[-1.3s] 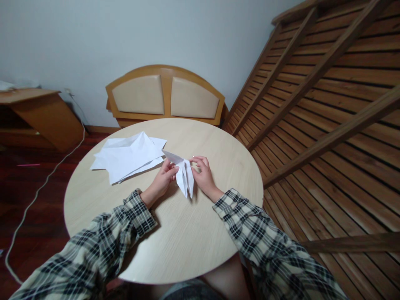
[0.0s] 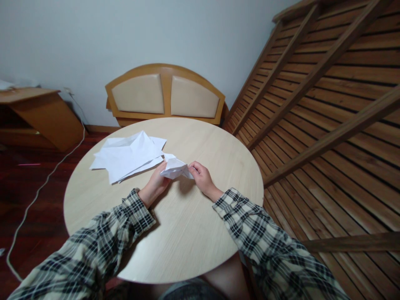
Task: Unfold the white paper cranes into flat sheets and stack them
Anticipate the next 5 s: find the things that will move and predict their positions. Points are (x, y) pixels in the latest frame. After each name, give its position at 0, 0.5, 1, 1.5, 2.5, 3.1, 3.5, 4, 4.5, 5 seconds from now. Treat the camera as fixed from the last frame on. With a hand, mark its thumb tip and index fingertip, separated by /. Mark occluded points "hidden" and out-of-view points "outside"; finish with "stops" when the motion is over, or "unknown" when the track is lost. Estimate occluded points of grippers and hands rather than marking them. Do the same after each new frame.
white creased origami paper: (176, 168) (176, 168) (175, 166) (170, 166) (173, 168) (171, 167) (172, 166) (182, 171) (186, 168) (188, 161)
left hand: (173, 162)/(173, 164) (172, 164)/(170, 166) (164, 157)/(163, 162) (155, 152)/(155, 159) (152, 152)/(152, 160) (148, 151)/(150, 160) (154, 153)/(154, 162) (157, 155)/(152, 155) (182, 180)/(184, 184) (171, 165)/(172, 162)
right hand: (188, 166)/(188, 172) (188, 167)/(190, 173) (189, 166)/(192, 174) (187, 168)/(192, 176) (187, 167)/(192, 174) (189, 165)/(189, 165) (186, 174)/(184, 157) (194, 161)/(197, 170) (198, 157)/(201, 167) (205, 152)/(202, 156)

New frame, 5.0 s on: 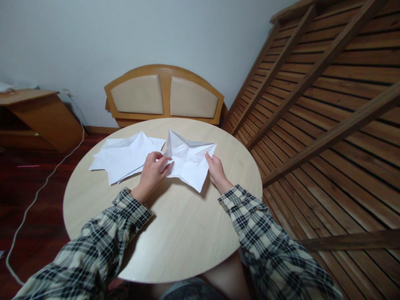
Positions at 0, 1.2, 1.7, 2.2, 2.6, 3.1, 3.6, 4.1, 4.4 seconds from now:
white creased origami paper: (188, 161) (183, 167) (172, 160) (181, 159) (162, 156) (142, 153) (140, 152) (138, 156) (138, 156)
left hand: (171, 166)/(172, 162) (158, 155)/(159, 165) (148, 153)/(149, 163) (160, 158)/(160, 161) unknown
right hand: (205, 152)/(201, 156) (207, 152)/(201, 158) (192, 161)/(188, 167) (201, 156)/(198, 167) (204, 155)/(196, 165) (204, 155)/(196, 165) (203, 157)/(198, 161) (196, 165)/(197, 151) (188, 171)/(192, 157)

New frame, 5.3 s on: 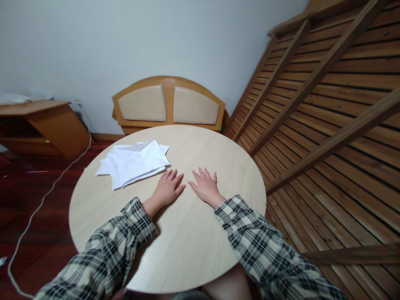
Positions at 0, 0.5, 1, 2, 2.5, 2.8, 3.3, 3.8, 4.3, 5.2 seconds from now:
white creased origami paper: (141, 162) (141, 162) (141, 162) (143, 159) (139, 148) (161, 151) (186, 173) (188, 169) (187, 169) (181, 165)
left hand: (184, 185)/(182, 175) (184, 185)/(182, 176) (184, 186)/(182, 176) (149, 171)/(150, 164) (139, 163)/(143, 152) (162, 173)/(169, 160) (186, 193)/(191, 183) (159, 170)/(161, 164) (168, 175)/(167, 168) (160, 175)/(162, 170)

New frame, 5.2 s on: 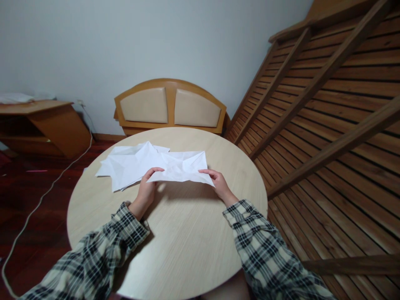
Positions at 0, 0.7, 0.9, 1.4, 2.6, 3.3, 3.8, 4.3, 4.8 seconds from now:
white creased origami paper: (182, 167) (184, 164) (186, 164) (187, 162) hidden (180, 201) (185, 190) (184, 188) (186, 196)
left hand: (160, 178)/(162, 172) (162, 175)/(163, 171) (167, 173)/(167, 171) (170, 173)/(169, 174) unknown
right hand: (201, 176)/(199, 172) (204, 170)/(201, 174) (207, 168)/(204, 173) (209, 167)/(211, 175) (210, 167)/(202, 164) (184, 195)/(180, 190) (188, 185)/(187, 181) (188, 183)/(188, 181) (186, 187)/(186, 181)

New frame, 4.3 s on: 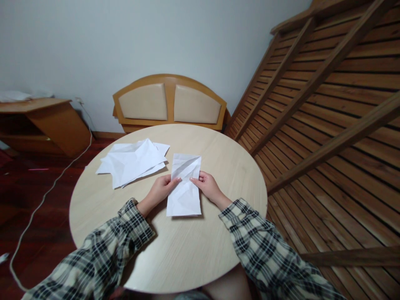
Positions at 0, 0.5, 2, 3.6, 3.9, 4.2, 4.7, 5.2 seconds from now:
white creased origami paper: (185, 184) (187, 193) (188, 206) (191, 177) (192, 178) (193, 175) (194, 171) (198, 164)
left hand: (182, 180)/(180, 186) (185, 185)/(183, 189) (179, 176)/(176, 186) (174, 172)/(179, 178) (180, 180)/(180, 182) (178, 177)/(178, 179) (166, 166)/(173, 173) (185, 183)/(186, 178)
right hand: (189, 179)/(189, 178) (187, 183)/(187, 178) (189, 178)/(188, 185) (215, 164)/(212, 168) (212, 162)/(206, 164) (192, 175)/(191, 172) (197, 170)/(194, 171) (203, 166)/(193, 178)

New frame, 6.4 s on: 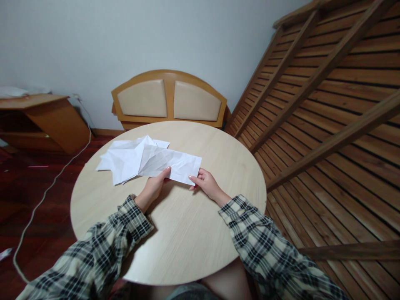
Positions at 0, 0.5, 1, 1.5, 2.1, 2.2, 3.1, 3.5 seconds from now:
white creased origami paper: (171, 163) (171, 166) (186, 181) (193, 163) (194, 163) (194, 160) (180, 165) (178, 165)
left hand: (172, 167)/(171, 167) (171, 170)/(169, 170) (178, 175)/(181, 172) (191, 194)/(193, 179) (187, 183)/(187, 178) (181, 175)/(182, 174) (179, 172)/(178, 169) (177, 171)/(178, 167)
right hand: (188, 177)/(189, 174) (200, 165)/(196, 165) (191, 174)/(193, 176) (201, 164)/(202, 162) (201, 165)/(201, 166) (200, 166)/(201, 169) (188, 174)/(193, 184) (193, 169)/(197, 179)

